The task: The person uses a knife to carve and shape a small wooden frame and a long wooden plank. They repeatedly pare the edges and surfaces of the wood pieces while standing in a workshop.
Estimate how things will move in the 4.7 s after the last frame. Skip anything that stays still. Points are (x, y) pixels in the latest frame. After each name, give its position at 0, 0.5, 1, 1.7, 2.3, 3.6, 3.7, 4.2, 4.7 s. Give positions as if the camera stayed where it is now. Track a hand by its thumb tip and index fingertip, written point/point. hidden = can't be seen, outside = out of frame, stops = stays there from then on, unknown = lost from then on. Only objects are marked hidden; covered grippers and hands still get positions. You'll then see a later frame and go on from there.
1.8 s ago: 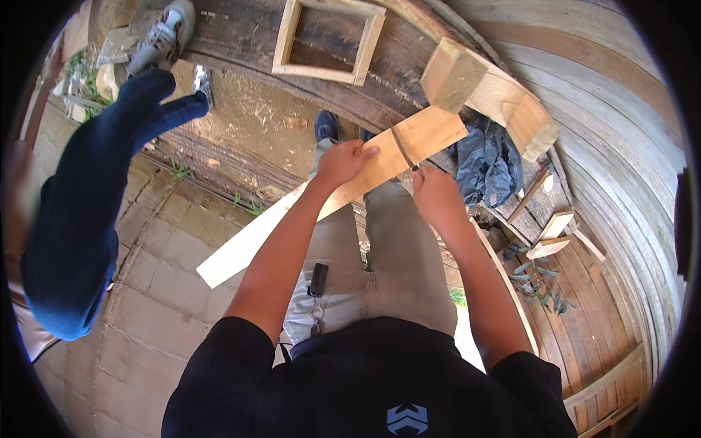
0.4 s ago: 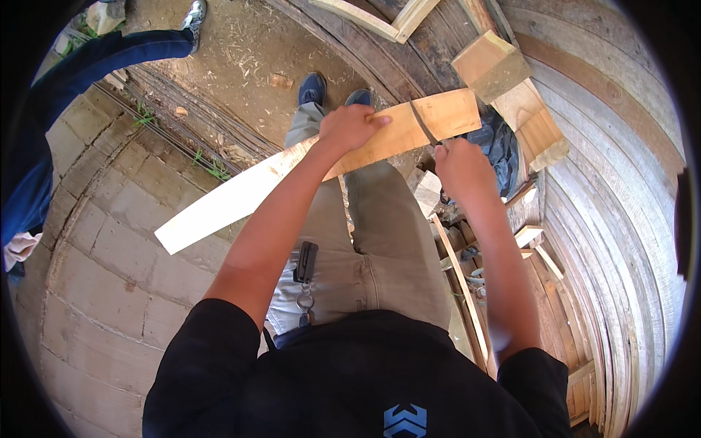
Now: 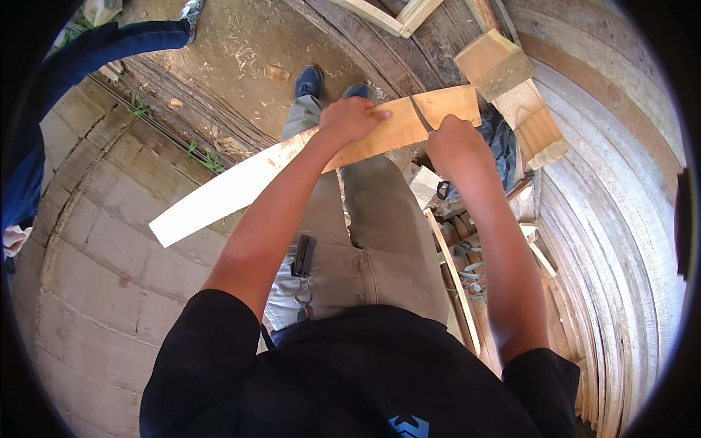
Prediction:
long light wooden plank: (314, 154) (314, 153) (314, 150) (313, 151) (312, 151) (314, 147) (314, 147) (319, 147) (328, 148)
carving knife: (426, 124) (423, 125) (426, 126) (423, 132) (423, 128) (421, 129) (419, 127) (432, 139) (445, 138)
right hand: (439, 139)/(445, 137) (435, 139)/(438, 143) (434, 143)/(444, 149) (426, 155)/(435, 163) (429, 146)/(435, 155) (420, 146)/(429, 156) (420, 150)/(428, 158) (437, 154)/(442, 160) (445, 162)/(450, 159)

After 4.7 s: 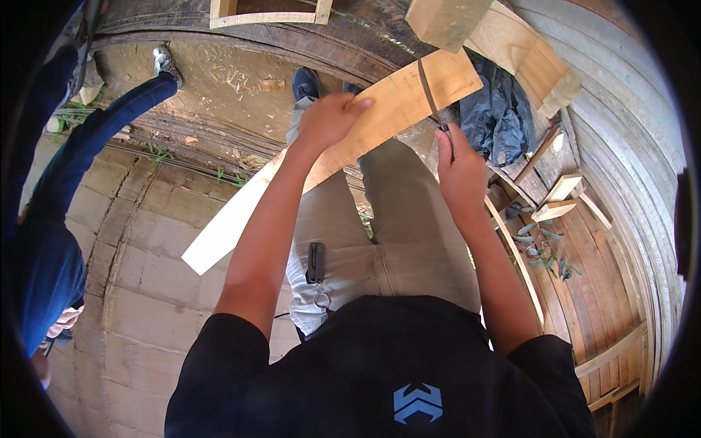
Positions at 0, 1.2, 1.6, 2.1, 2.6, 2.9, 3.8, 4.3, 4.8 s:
long light wooden plank: (318, 153) (314, 136) (314, 135) (314, 129) (319, 121) (315, 125) (316, 130) (313, 129) (311, 132)
carving knife: (434, 107) (425, 142) (426, 142) (422, 134) (420, 128) (424, 122) (425, 120) stops
left hand: (372, 102)/(352, 112) (355, 92)/(338, 102) (355, 90)/(340, 101) (358, 87)/(336, 101) (364, 88)/(336, 101) (366, 85)/(342, 87) (368, 86)/(346, 83) (367, 85)/(350, 84) (372, 86)/(355, 82)
right hand: (440, 136)/(448, 130) (438, 160)/(440, 166) (436, 161)/(439, 171) (429, 153)/(438, 162) (422, 146)/(435, 149) (426, 143)/(439, 146) (431, 141)/(445, 145) stops

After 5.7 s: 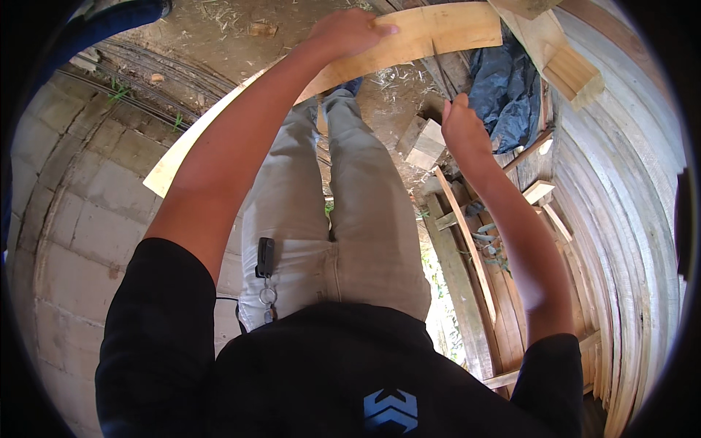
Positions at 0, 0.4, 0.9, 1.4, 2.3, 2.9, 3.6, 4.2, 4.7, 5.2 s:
long light wooden plank: (310, 68) (307, 72) (303, 69) (311, 68) (336, 81) (343, 112) (383, 141) (519, 168) (633, 275) (596, 358)
carving knife: (444, 80) (441, 78) (443, 79) (440, 82) (489, 140) (529, 126) (536, 136) stops
left hand: (395, 30)/(369, 27) (394, 31)/(366, 25) (387, 29)/(361, 27) (388, 30)/(357, 23) (378, 53)/(347, 60) (355, 106)/(323, 101) (399, 144)/(364, 127) (569, 173)/(507, 119) (656, 302)/(645, 242) (589, 341)/(591, 325)
right hand: (447, 103)/(458, 112) (447, 100)/(457, 107) (442, 102)/(452, 108) (443, 99)/(451, 104) (477, 147)/(467, 144) (508, 135)/(519, 137) (521, 152)/(530, 154) (500, 227)/(497, 175) (646, 345)/(667, 307) (627, 364)/(649, 334)

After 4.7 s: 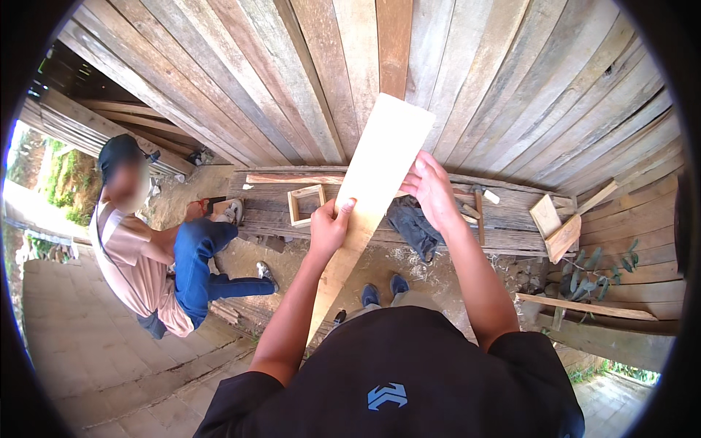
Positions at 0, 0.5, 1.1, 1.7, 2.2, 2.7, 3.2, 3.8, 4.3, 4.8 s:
long light wooden plank: (359, 210) (385, 221) (384, 226) (335, 192) (332, 186) (357, 198) (376, 230) (391, 248) (397, 263) (398, 260)
left hand: (352, 200)/(347, 210) (382, 227)/(370, 228) (382, 232)/(371, 241) (319, 197)/(326, 199) (300, 192)/(315, 189) (319, 197)/(323, 199) (291, 207)/(307, 210) (286, 215)/(303, 220) (289, 221)/(307, 227) (297, 226)/(312, 227)
right hand: (419, 158)/(405, 150) (458, 157)/(434, 148) (445, 158)/(424, 149) (357, 230)/(371, 202) (376, 236)/(377, 226) (417, 233)/(418, 214) (417, 231)/(428, 226) (421, 245)/(428, 245) (421, 257)/(426, 263) (424, 255)/(428, 260)

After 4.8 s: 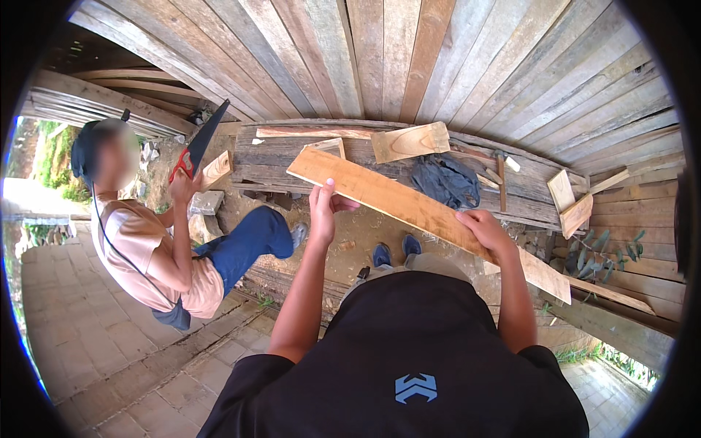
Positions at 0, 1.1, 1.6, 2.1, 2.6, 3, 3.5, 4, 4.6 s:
long light wooden plank: (435, 219) (450, 233) (463, 245) (474, 247) (479, 259) (477, 248) (461, 239) (454, 237) (459, 245)
left hand: (328, 178)/(341, 180) (357, 213)/(355, 214) (404, 225)/(409, 221) (409, 199)/(417, 203) (414, 220)/(399, 234) (417, 214)/(405, 234) (419, 219)/(416, 230) (414, 213)/(412, 221) (429, 235)/(426, 230)
right hand: (459, 215)/(460, 221) (446, 217)/(453, 226) (433, 229)/(441, 232) (435, 229)/(442, 230) (468, 237)/(470, 243) (478, 230)/(477, 239) (467, 225)/(465, 229) (457, 222)/(455, 224) (466, 228)/(459, 232)

